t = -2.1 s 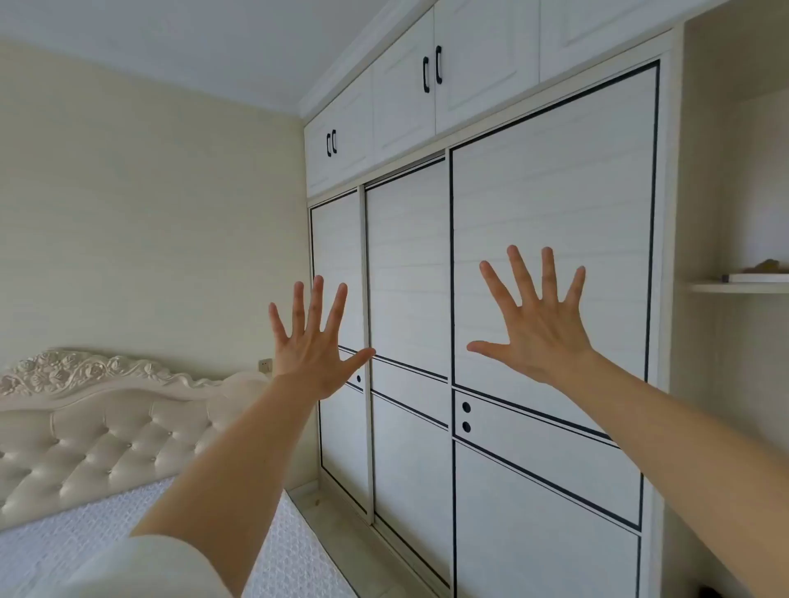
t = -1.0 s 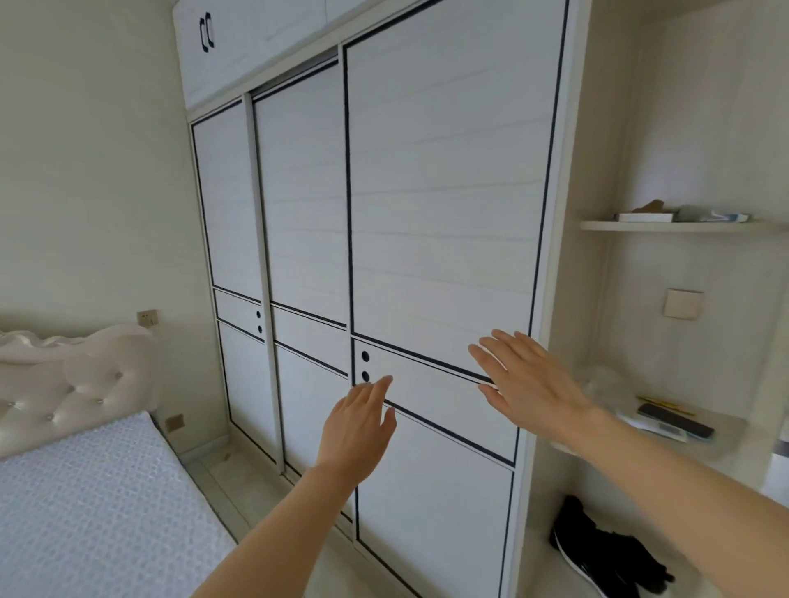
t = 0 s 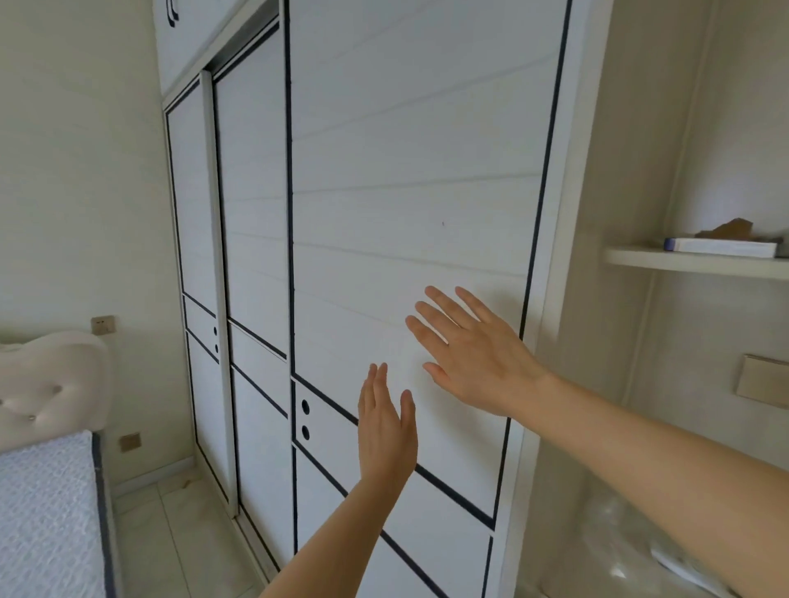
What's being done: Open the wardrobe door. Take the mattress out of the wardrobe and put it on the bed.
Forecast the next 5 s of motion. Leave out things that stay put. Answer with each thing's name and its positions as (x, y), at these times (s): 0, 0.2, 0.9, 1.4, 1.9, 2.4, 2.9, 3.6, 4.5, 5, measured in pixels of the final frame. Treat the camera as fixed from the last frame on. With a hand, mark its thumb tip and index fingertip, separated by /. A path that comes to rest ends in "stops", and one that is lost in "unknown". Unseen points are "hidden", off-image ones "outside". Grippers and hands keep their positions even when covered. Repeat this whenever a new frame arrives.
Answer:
white sliding wardrobe door with black trim: (397, 314) (397, 314) (385, 306) (358, 299) (324, 288) (297, 281) (279, 278) (260, 272) (251, 275) (278, 335)
left hand: (403, 390)/(381, 360) (421, 383)/(392, 357) (445, 383)/(409, 361) (399, 363)/(372, 344) (350, 342)/(332, 326) (319, 326)/(302, 312) (294, 316)/(282, 302) (273, 307)/(263, 293) (261, 303)/(265, 291) (319, 341)/(325, 334)
right hand: (425, 359)/(414, 309) (429, 354)/(415, 298) (438, 348)/(416, 306) (392, 332)/(373, 295) (346, 318)/(329, 283) (312, 304)/(299, 275) (290, 296)/(278, 271) (269, 288)/(258, 266) (263, 291)/(263, 286) (354, 340)/(358, 332)

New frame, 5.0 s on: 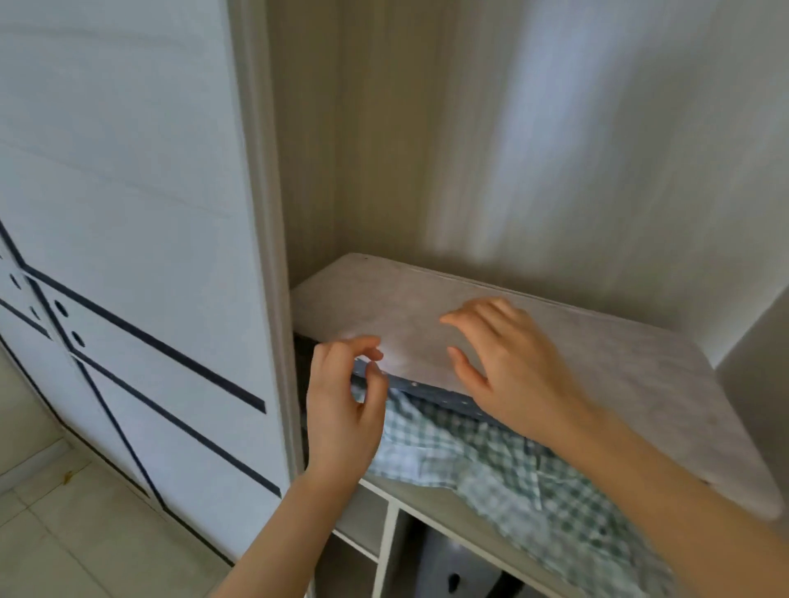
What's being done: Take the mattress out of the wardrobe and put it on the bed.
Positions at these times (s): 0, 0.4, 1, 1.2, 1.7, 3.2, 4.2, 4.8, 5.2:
grey mattress cushion with blue quilted panel: (518, 358) (518, 358) (518, 358) (469, 384) (477, 391) (370, 293) outside outside outside
left hand: (370, 363)/(382, 343) (432, 395)/(417, 360) (447, 382)/(411, 367) (453, 373)/(375, 358) (448, 369)/(368, 351) outside/(237, 482) unknown
right hand: (455, 347)/(450, 321) (506, 376)/(507, 354) (487, 302)/(497, 288) (486, 297)/(502, 286) (484, 289)/(516, 292) (753, 358)/(732, 343) outside/(15, 547) outside outside

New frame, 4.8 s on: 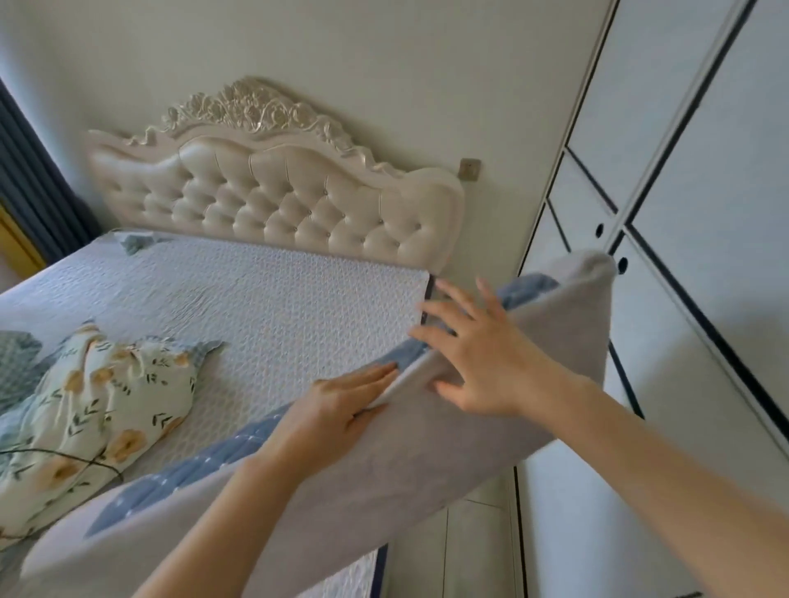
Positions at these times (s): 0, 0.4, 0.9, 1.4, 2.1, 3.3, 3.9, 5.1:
grey mattress cushion with blue quilted panel: (364, 456) (365, 437) (432, 335) (419, 273) (405, 210) (382, 270) (375, 286) (339, 251)
left hand: (378, 405)/(398, 374) (386, 418)/(400, 404) (432, 326)/(440, 318) (417, 269)/(423, 259) (388, 212)/(396, 205) (385, 288)/(364, 290) (377, 310)/(359, 333) (360, 279)/(341, 303)
right hand: (430, 381)/(410, 323) (429, 418)/(425, 390) (470, 323)/(463, 313) (447, 268)/(442, 259) (416, 204)/(415, 201) (401, 276)/(394, 272) (389, 281)/(387, 271) (391, 260)/(402, 252)

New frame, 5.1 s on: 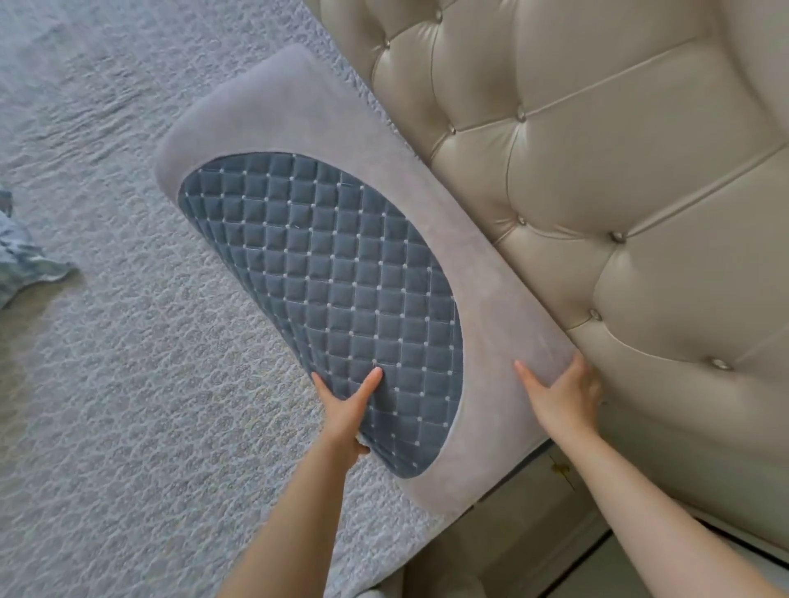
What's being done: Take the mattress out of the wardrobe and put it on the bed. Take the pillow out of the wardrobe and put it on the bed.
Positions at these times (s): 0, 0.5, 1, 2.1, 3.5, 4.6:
grey mattress cushion with blue quilted panel: (370, 277) (366, 224) (361, 231) (276, 567) hidden hidden
left hand: (385, 370)/(314, 373) (358, 312)/(294, 310) (367, 340)/(317, 337) outside unknown
right hand: (516, 365)/(576, 348) (489, 323)/(558, 324) (483, 325)/(556, 324) outside unknown

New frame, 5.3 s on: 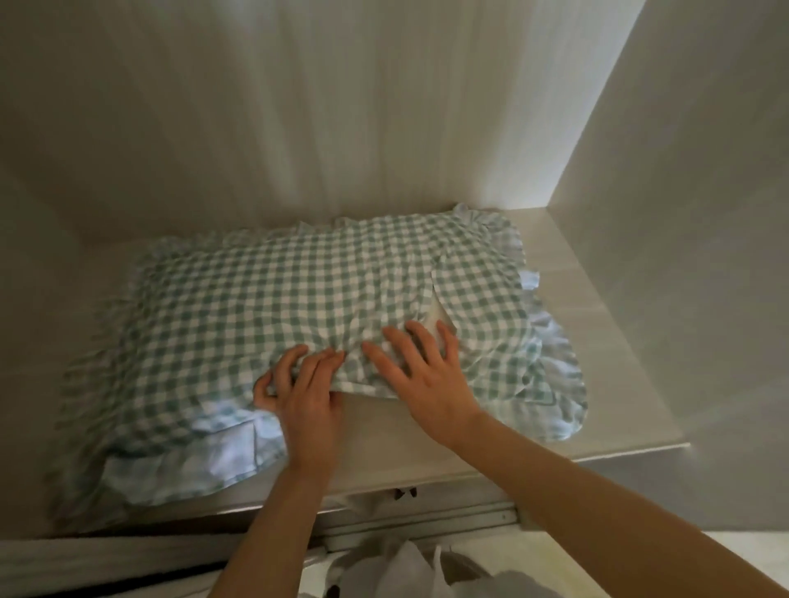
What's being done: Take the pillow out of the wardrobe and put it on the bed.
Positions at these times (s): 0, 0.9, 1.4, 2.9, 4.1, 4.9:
floral pillow with green checked back: (314, 333) (366, 255) (358, 238) (516, 465) hidden hidden
left hand: (327, 390)/(339, 356) (334, 170)/(331, 186) (364, 269)/(337, 216) (399, 441)/(326, 426) unknown
right hand: (402, 384)/(376, 341) (418, 239)/(398, 193) (402, 172)/(420, 142) (485, 300)/(479, 300) outside unknown

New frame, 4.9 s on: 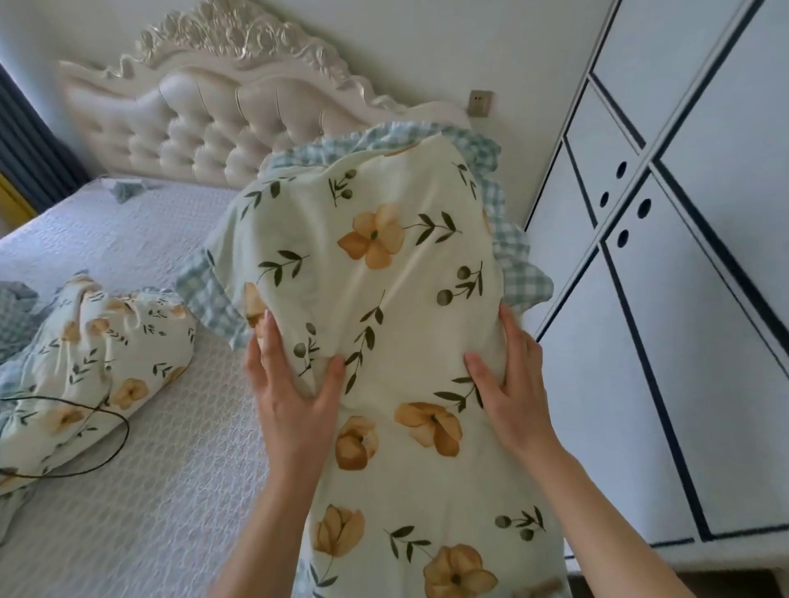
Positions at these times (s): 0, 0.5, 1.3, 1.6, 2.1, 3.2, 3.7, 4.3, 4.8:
floral pillow with green checked back: (394, 376) (457, 291) (410, 204) (386, 193) (368, 184) (319, 188) stops
left hand: (344, 356)/(265, 309) (423, 279)/(397, 244) (378, 198)/(357, 179) (358, 190)/(335, 177) (334, 182)/(317, 176) (330, 203)/(311, 218) (338, 201)/(322, 213) (344, 209)/(337, 214) (349, 224)/(347, 219)
right hand: (470, 351)/(505, 301) (489, 261)/(501, 233) (426, 176)/(430, 162) (399, 166)/(401, 157) (373, 164)/(372, 155) (339, 172)/(343, 176) (351, 173)/(352, 172) (352, 176)/(343, 168) (353, 210)/(341, 214)

